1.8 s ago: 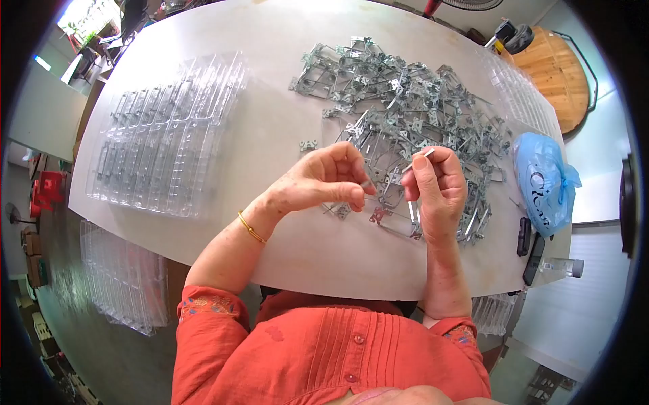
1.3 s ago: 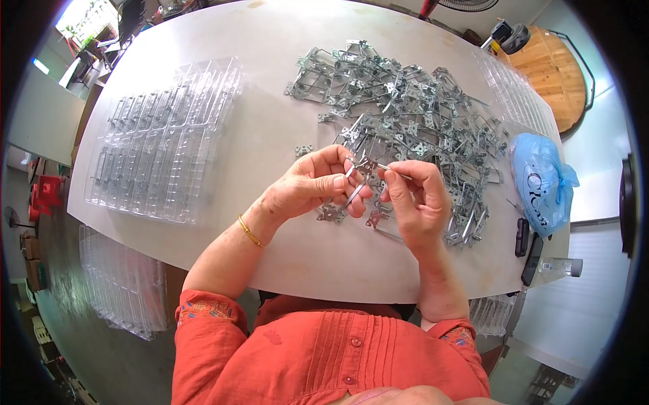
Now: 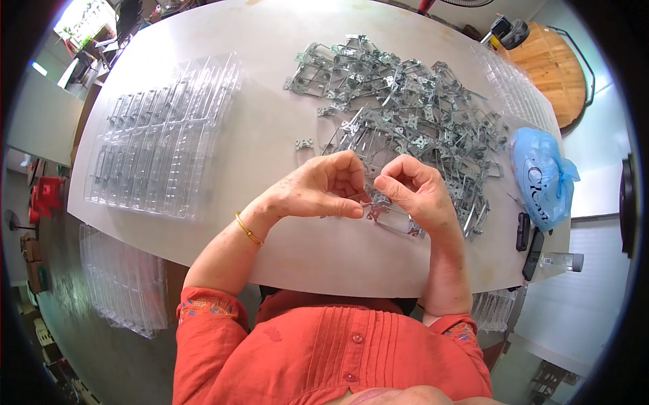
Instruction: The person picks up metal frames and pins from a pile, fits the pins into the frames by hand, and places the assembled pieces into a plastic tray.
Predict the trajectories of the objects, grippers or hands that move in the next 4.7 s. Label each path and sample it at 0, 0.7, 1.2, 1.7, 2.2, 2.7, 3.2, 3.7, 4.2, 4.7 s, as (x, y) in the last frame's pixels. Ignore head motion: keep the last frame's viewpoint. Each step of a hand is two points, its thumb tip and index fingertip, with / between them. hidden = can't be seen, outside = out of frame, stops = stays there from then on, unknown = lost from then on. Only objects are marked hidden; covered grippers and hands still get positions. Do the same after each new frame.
metal frame with end plates: (362, 192) (360, 175) (363, 171) (365, 168) (330, 128) (358, 151) (358, 182) (361, 176) stops
thin metal pin: (379, 180) (387, 168) (380, 171) (377, 165) (359, 173) (405, 149) (378, 177) (395, 159) (388, 161) (381, 164)
left hand: (363, 215)/(362, 186) (351, 174)/(353, 163) (360, 189)/(356, 165) (360, 186)/(358, 154) (323, 150)/(337, 106) (337, 167)/(349, 122) (348, 160)/(349, 180) (345, 162)/(348, 176) (356, 177)/(350, 182) (361, 193)/(350, 192)
right hand: (382, 178)/(385, 181) (393, 175)/(403, 169) (380, 177)/(391, 173) (385, 174)/(397, 172) (366, 181)/(363, 184) (407, 162)/(411, 159) (386, 184)/(394, 178) (400, 166)/(413, 166) (395, 169)/(402, 167) (392, 168)/(380, 163)

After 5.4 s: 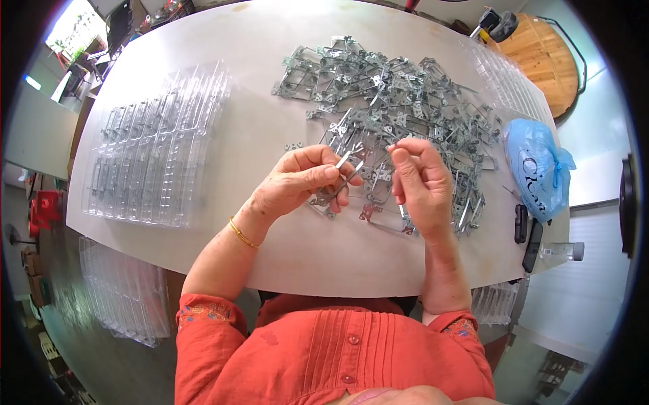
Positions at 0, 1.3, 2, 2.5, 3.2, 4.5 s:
metal frame with end plates: (343, 173) (351, 199) (347, 176) (355, 177) (353, 172) (352, 133)
thin metal pin: (391, 150) (377, 172) (378, 167) (371, 164) (376, 154) (396, 154)
left hand: (336, 168)/(340, 176) (346, 201)/(338, 204) (337, 172)/(348, 177) (352, 185)/(341, 194) (354, 190)/(341, 185) (334, 158)/(336, 154)
right hand: (399, 154)/(395, 152) (384, 167)/(380, 180) (379, 173)/(386, 168) (377, 173)/(378, 179) (381, 165)/(379, 163) (403, 153)/(405, 149)

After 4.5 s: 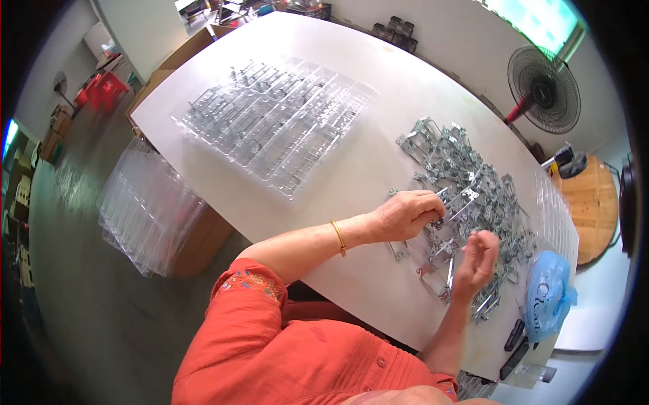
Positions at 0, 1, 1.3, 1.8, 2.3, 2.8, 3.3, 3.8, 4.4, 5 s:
metal frame with end plates: (453, 207) (286, 143) (286, 148) (291, 160) stops
metal frame with end plates: (391, 195) (391, 195) (391, 195) (391, 195) (391, 195) (392, 206) (394, 206) (396, 212) (431, 221) (430, 236)
thin metal pin: (474, 235) (342, 279) (342, 278) (343, 278) (341, 288) (344, 288) (344, 286) (345, 286) (469, 234) (459, 236)
left hand: (438, 217)/(441, 216) (272, 150)/(273, 151) (273, 153)/(276, 155) (277, 146)/(281, 140) (381, 208)/(388, 206) (391, 225)/(394, 219) (393, 221)/(393, 220) (390, 227)/(396, 224) (416, 218)/(417, 219) (413, 215)/(426, 220)
right hand: (478, 236)/(481, 235) (351, 282)/(353, 278) (351, 282)/(352, 278) (352, 281)/(354, 278) (352, 291)/(357, 289) (357, 292)/(360, 290) (358, 291)/(361, 290) (357, 291)/(361, 290) (468, 239)/(474, 238) (455, 242)/(461, 238)

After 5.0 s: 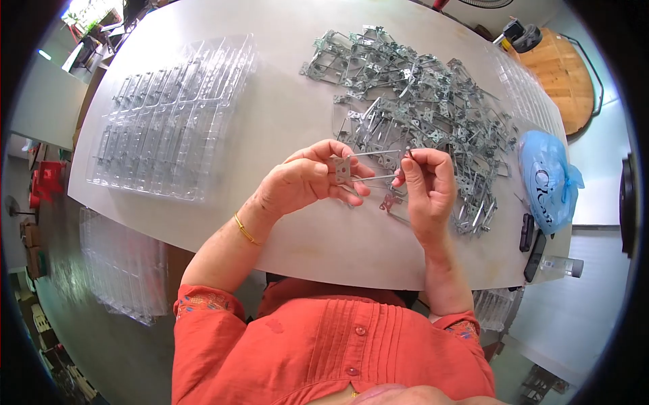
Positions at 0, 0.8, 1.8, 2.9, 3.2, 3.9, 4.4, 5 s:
metal frame with end plates: (373, 166) (356, 170) (367, 178) (356, 170) (359, 172) (362, 182) (364, 191) (365, 210)
thin metal pin: (409, 155) (398, 163) (389, 168) (410, 174) (401, 176) (392, 176) (392, 180) (404, 189)
left hand: (328, 157)/(353, 154) (336, 152)/(343, 175) (355, 190)/(354, 198) (336, 166)/(350, 174) (337, 169)/(350, 180) (350, 190)/(348, 203) (353, 201)/(345, 210) (354, 214)/(345, 225)
right hand: (406, 165)/(412, 157) (404, 173)/(407, 166) (395, 175)/(389, 165) (416, 177)/(420, 170) (399, 184)/(406, 174) (394, 182)/(401, 176) (405, 174)/(383, 176) (412, 169)/(410, 176)

